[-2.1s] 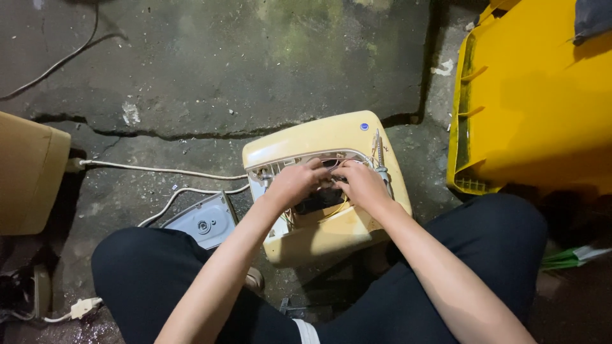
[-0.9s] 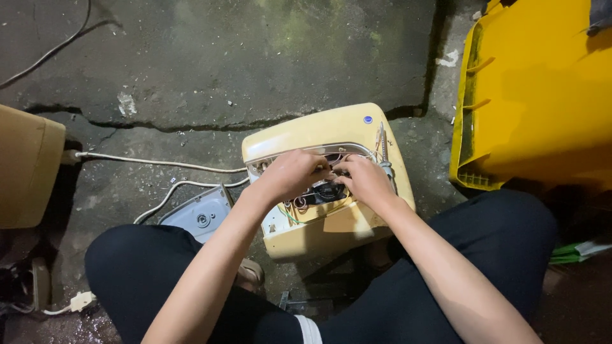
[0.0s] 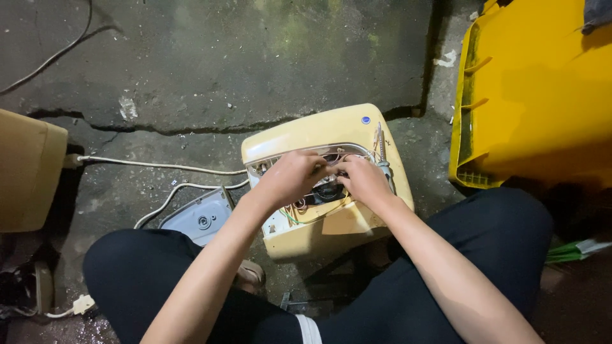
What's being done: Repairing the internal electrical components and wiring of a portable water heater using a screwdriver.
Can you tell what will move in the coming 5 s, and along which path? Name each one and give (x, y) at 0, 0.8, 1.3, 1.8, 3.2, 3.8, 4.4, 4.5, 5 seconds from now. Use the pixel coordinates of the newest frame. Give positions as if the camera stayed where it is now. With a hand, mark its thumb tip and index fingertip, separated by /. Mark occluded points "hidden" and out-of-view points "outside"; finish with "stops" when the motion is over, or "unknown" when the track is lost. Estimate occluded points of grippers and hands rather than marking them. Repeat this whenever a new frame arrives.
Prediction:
small screwdriver: (318, 167) (317, 166) (320, 169) (316, 161) (313, 157) (309, 168) (305, 173) (298, 171) (288, 175)
left hand: (324, 173)/(325, 171) (325, 177)/(323, 179) (328, 175)/(326, 176) (325, 169)/(324, 168) (327, 164)/(326, 166) (311, 184)/(311, 184) (301, 190)/(300, 189) (297, 187)/(297, 187) (296, 178)/(297, 177)
right hand: (341, 180)/(336, 173) (337, 180)/(335, 172) (338, 181)/(335, 172) (339, 181)/(336, 173) (338, 181)/(336, 172) (338, 183)/(336, 170) (337, 185)/(332, 169) (336, 186)/(332, 169) (329, 167)/(326, 163)

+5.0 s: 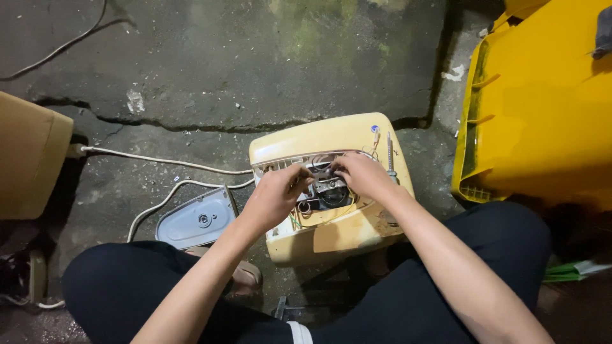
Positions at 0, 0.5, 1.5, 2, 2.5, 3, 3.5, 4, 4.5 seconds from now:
small screwdriver: (299, 179) (298, 180) (315, 170) (321, 170) (323, 172) (323, 169) (322, 170) hidden hidden
left hand: (307, 183)/(309, 181) (309, 183)/(310, 183) (332, 172)/(330, 181) (334, 171)/(328, 177) (337, 174)/(332, 178) (329, 178)/(327, 169) (332, 174)/(329, 175) (322, 175)/(328, 183) (332, 182)/(330, 186)

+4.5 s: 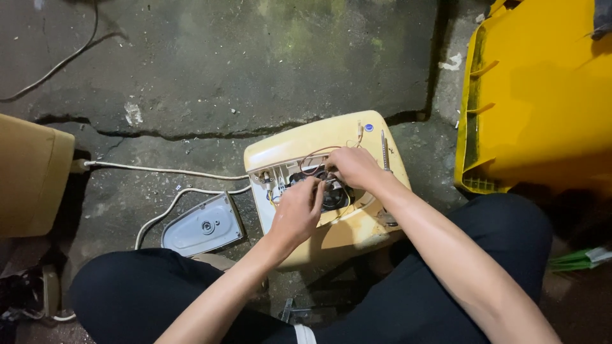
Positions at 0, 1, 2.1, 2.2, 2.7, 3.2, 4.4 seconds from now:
small screwdriver: hidden hidden hidden hidden (287, 177) (281, 174) (275, 166)

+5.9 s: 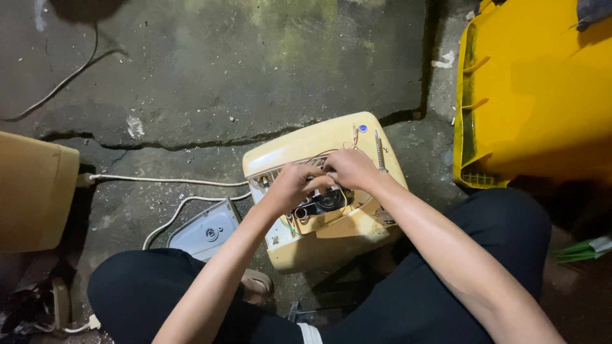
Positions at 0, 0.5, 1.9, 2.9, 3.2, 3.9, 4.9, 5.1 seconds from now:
left hand: (334, 181)/(325, 191) (330, 187)/(328, 184) (326, 191)/(322, 188) (321, 188)/(316, 188) (325, 192)/(320, 192) (320, 174)/(310, 180) (317, 185)/(325, 184) (314, 182)/(324, 180)

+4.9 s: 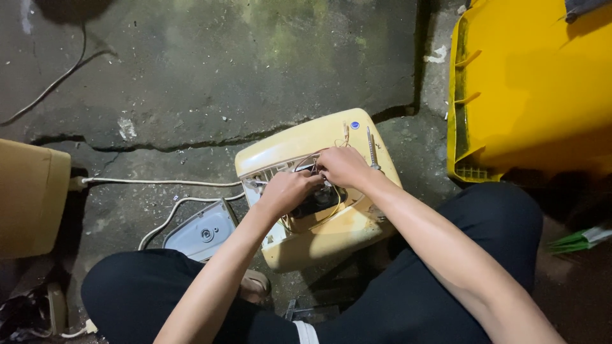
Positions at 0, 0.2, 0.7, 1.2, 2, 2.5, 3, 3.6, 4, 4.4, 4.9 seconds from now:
small screwdriver: (268, 183) (267, 182) (265, 183) (264, 183) (255, 203) (259, 201) (279, 163) (259, 197) (260, 201) (260, 189) (260, 171)
left hand: (310, 184)/(318, 182) (307, 181)/(317, 179) (305, 185)/(317, 182) (304, 182)/(315, 180) (302, 199)/(305, 183) (309, 194)/(309, 184) (288, 174)/(289, 164) (303, 193)/(299, 188) (303, 192)/(301, 187) (296, 177)/(298, 164) (264, 164)/(267, 153)

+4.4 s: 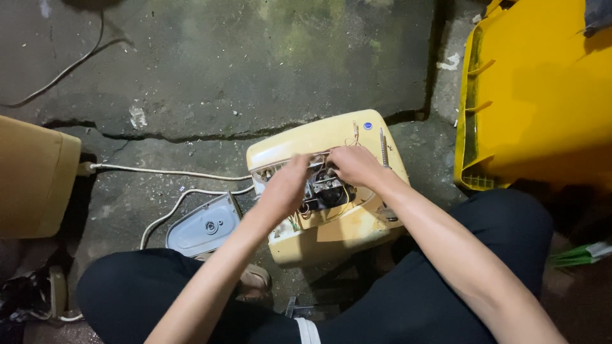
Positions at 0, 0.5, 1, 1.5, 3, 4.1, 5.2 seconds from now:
small screwdriver: (272, 185) (276, 166) (268, 164) hidden (273, 202) stops
metal bracket assembly with thermostat and wires: (319, 187) (319, 187) (315, 189) (313, 188) (320, 197) (320, 199) (331, 203)
left hand: (309, 175)/(311, 162) (280, 159)/(283, 148) (271, 157)/(275, 148) (282, 171)/(287, 166) (315, 205)/(319, 193) (314, 203)/(318, 196) (319, 206)/(322, 193)
right hand: (332, 169)/(333, 166) (332, 164)/(330, 163) (340, 172)/(338, 173) (334, 177)/(335, 175) (335, 180)/(332, 185) (327, 178)/(326, 185) (337, 194)/(332, 199)

